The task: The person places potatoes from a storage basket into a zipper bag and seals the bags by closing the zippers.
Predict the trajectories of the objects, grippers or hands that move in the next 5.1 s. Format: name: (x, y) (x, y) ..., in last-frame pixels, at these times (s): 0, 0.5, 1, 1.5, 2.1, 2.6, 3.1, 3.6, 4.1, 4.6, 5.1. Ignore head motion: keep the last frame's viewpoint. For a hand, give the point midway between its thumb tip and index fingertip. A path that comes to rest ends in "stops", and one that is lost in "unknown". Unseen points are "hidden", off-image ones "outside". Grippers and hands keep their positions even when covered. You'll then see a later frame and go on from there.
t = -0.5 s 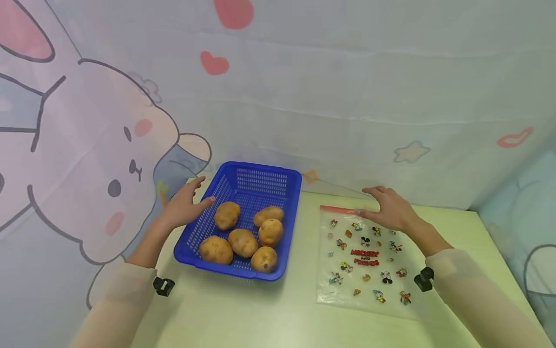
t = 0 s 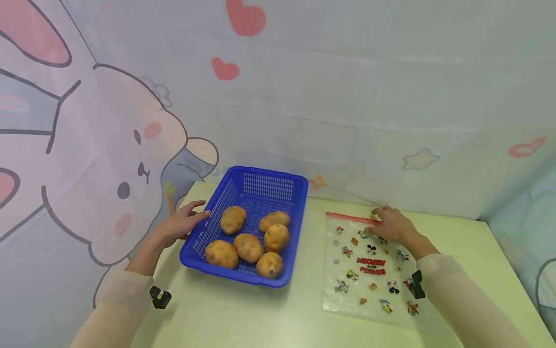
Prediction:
clear cartoon-print bag with red zipper: (372, 266) (372, 265) (376, 265) (363, 259) (323, 264) (319, 265) (320, 266) (322, 266) (323, 256) (327, 244) (316, 252)
left hand: (210, 205) (213, 209) (213, 210) (214, 210) (213, 209) (270, 209) (286, 224) (288, 225) (287, 218) (272, 214) (280, 215)
right hand: (361, 218) (366, 222) (371, 218) (345, 205) (296, 218) (289, 217) (289, 219) (296, 211) (310, 221) (352, 215) (336, 227)

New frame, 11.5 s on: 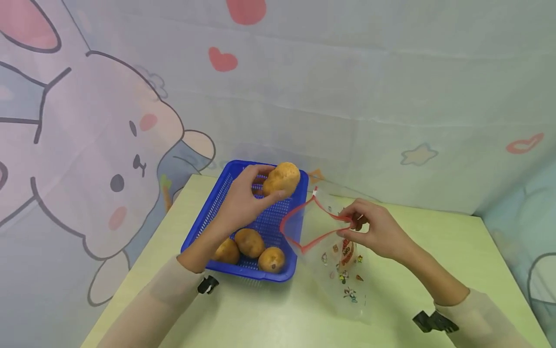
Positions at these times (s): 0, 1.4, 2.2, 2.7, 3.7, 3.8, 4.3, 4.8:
round yellow potato with dark spot: (271, 260) (271, 260) (270, 260) (271, 253) (313, 223) (313, 224) (311, 239) (311, 239)
left hand: (279, 183) (300, 219) (275, 248) (275, 247) (311, 220) (311, 220) (297, 213) (266, 223)

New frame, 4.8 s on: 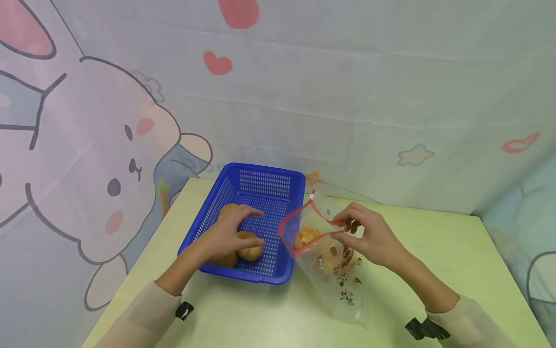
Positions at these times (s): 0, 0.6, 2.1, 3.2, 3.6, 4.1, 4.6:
oval yellow potato: (249, 246) (249, 242) (294, 219) (309, 221) stops
left hand: (263, 225) (254, 239) (296, 219) (307, 218) (303, 218) (288, 223) (291, 225)

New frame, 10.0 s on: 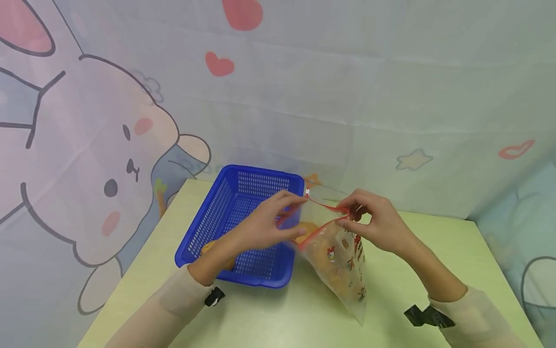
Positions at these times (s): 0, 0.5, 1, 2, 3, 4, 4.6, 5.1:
large oval yellow potato: (218, 255) (218, 255) (218, 255) (227, 257) (259, 222) (309, 218) (309, 222) (302, 221)
left hand: (303, 213) (265, 217) (235, 229) (235, 252) (265, 217) (309, 212) (309, 216) (302, 213)

